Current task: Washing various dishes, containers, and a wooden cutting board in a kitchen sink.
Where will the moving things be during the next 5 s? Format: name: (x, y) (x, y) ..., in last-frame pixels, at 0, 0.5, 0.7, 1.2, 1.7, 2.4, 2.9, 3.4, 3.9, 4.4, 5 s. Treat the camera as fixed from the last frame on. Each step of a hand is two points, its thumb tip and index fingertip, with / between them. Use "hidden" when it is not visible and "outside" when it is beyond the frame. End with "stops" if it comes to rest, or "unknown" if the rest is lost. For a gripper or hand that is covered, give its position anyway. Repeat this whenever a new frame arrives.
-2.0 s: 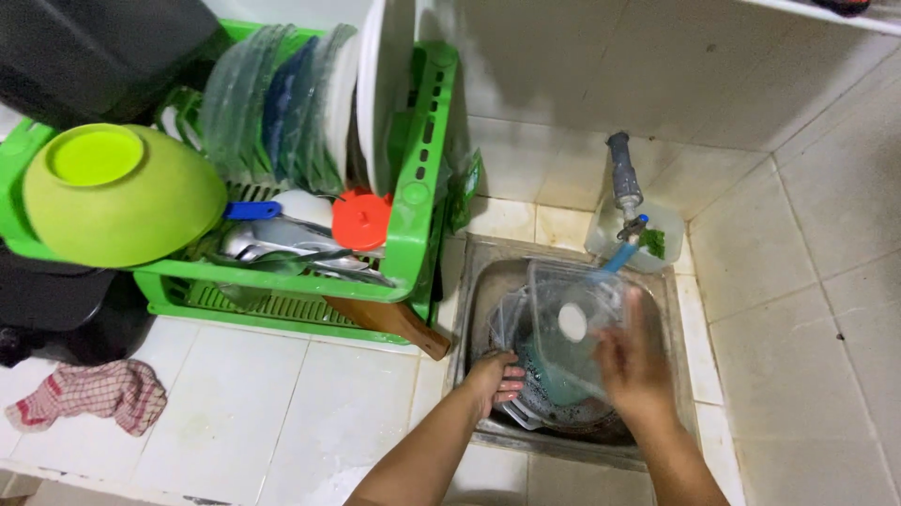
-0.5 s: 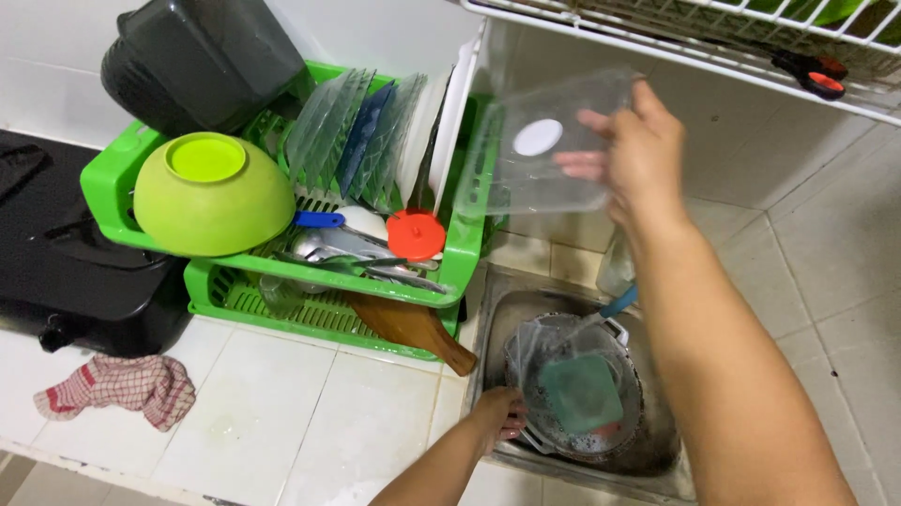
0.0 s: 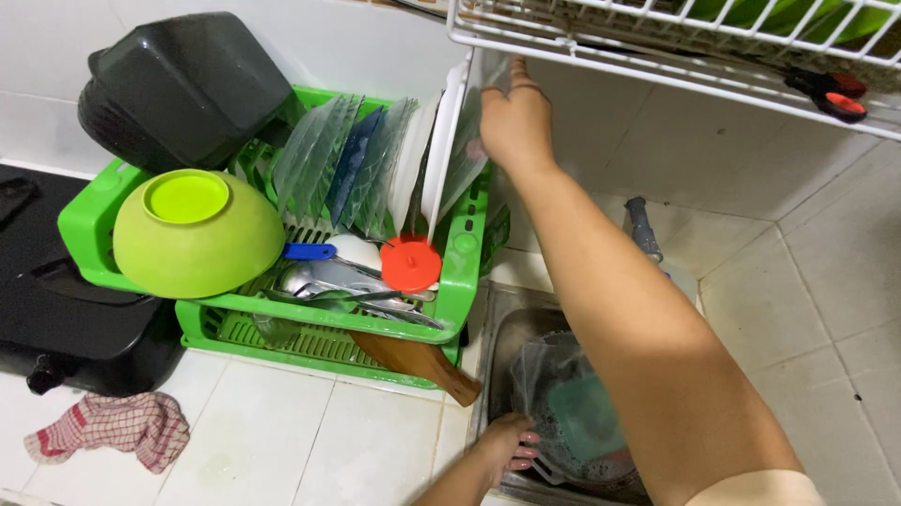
clear plastic lid with white round vent: (473, 141) (494, 145) (543, 185) (428, 217) (362, 134) (351, 142) (312, 148) hidden hidden hidden hidden
teal square plastic container: (587, 417) (587, 417) (587, 417) (587, 417) (587, 417) (587, 417) (587, 417) (601, 408) (597, 397) (591, 365) (598, 354)
left hand: (527, 419)/(529, 419) (535, 421)/(534, 422) (534, 422)/(535, 422) (540, 433)/(544, 440) (527, 443)/(532, 450) (537, 444)/(538, 454) (535, 443)/(537, 452) (533, 432)/(531, 427) (581, 399)/(553, 392) (564, 348)/(551, 354) (564, 350)/(552, 347)
right hand: (492, 85)/(520, 53) (514, 134)/(567, 78) (589, 176)/(634, 111) (480, 228)/(535, 116) (393, 123)/(444, 14) (372, 118)/(416, 56) (336, 149)/(363, 75) (575, 458)/(578, 406) (570, 428)/(616, 387) (618, 361)/(624, 352) (630, 365)/(622, 362)

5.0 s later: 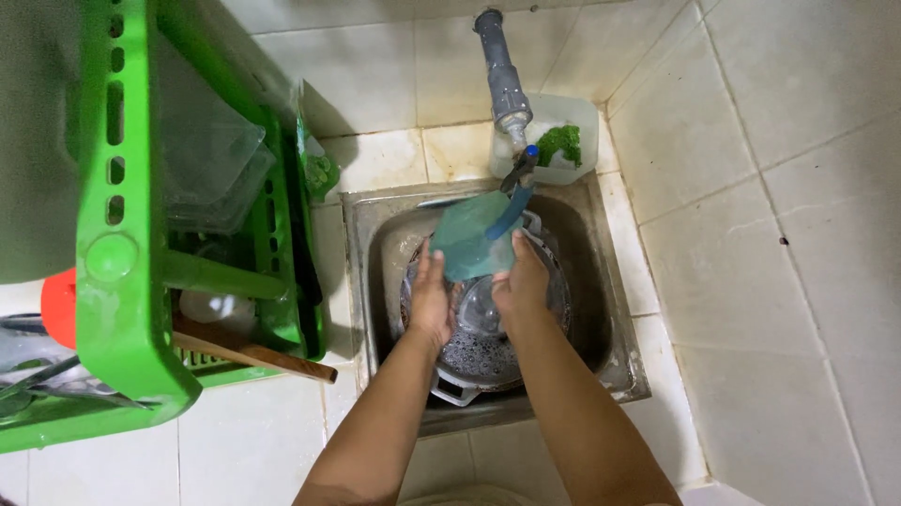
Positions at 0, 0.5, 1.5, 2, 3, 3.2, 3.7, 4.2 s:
teal square plastic container: (474, 236) (461, 234) (465, 246) (455, 260) (462, 247) (452, 233) (473, 265) (432, 256)
left hand: (430, 249)/(427, 241) (455, 243)/(433, 234) (446, 235)/(425, 219) (430, 219)/(421, 231) (417, 224)/(417, 252) (402, 223)/(410, 254) (425, 234)/(461, 251) (386, 228)/(406, 229)
right hand: (518, 233)/(512, 229) (459, 258)/(462, 230) (492, 270)/(482, 261) (462, 299)/(474, 278) (484, 243)/(518, 224) (456, 255)/(500, 232) (492, 251)/(496, 217) (479, 237)/(464, 242)

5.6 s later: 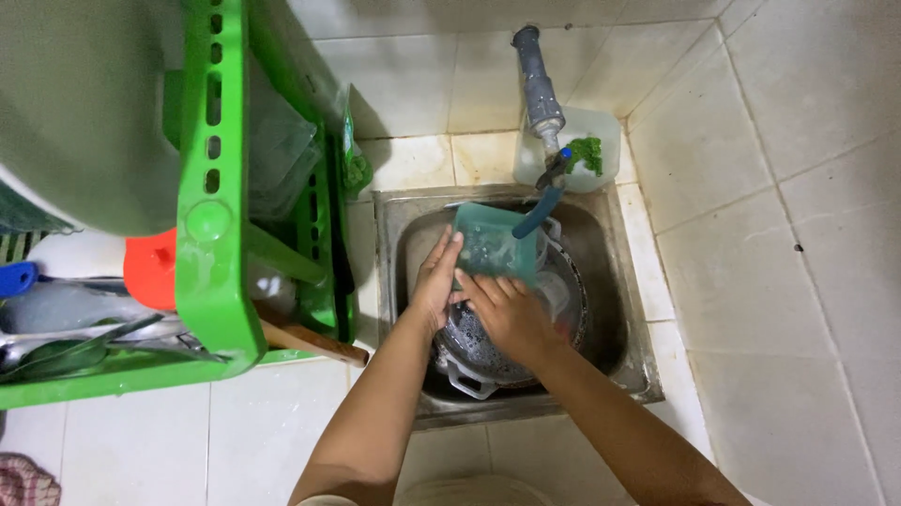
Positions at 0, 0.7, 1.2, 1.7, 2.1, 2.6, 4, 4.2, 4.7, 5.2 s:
teal square plastic container: (494, 247) (516, 279) (530, 290) (520, 295) (476, 334) (217, 380) (208, 371) stops
small clear plastic cup: (528, 249) (528, 249) (528, 249) (528, 249) (528, 249) (528, 249) (523, 252) (520, 248) (511, 270) (507, 273)
left hand: (458, 235)/(449, 226) (462, 274)/(441, 263) (481, 335)/(424, 289) (460, 374)/(414, 323) (489, 443)/(392, 374) (276, 415)/(97, 481) (437, 413)/(412, 419) (474, 383)/(470, 348) (501, 264)/(476, 238) (508, 234)/(522, 254)
right hand: (469, 308)/(464, 273) (523, 322)/(546, 255) (564, 332)/(571, 288) (551, 329)/(564, 295) (490, 397)/(499, 337) (404, 454)/(382, 393) (510, 282)/(507, 250) (513, 266)/(519, 282) (529, 254)/(517, 257) (512, 297)/(501, 274)

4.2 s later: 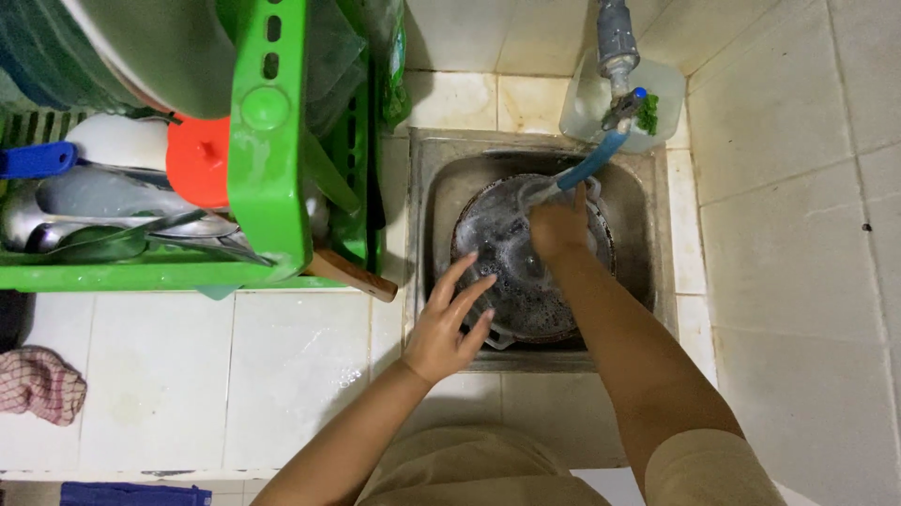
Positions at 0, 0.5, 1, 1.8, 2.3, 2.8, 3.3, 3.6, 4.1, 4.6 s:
small clear plastic cup: (546, 201) (539, 216) (537, 218) (519, 210) (538, 208) (532, 207) (532, 205) (555, 216) (529, 207) (542, 207)
left hand: (492, 316)/(493, 279) (530, 207)/(506, 180) (540, 179)/(550, 204) (506, 177)/(511, 184) (526, 178)/(525, 183) (540, 190)/(524, 185) (507, 173)/(514, 187) (551, 185)/(548, 192) (549, 221)/(498, 159) (549, 240)/(524, 141)
right hand: (540, 214)/(543, 232) (560, 201)/(546, 205) (535, 245)/(528, 219) (540, 196)/(533, 179) (553, 185)/(557, 195) (526, 225)/(515, 233) (540, 251)/(540, 214) (536, 293)/(528, 262) (523, 290)/(525, 246) (521, 260)/(560, 207)

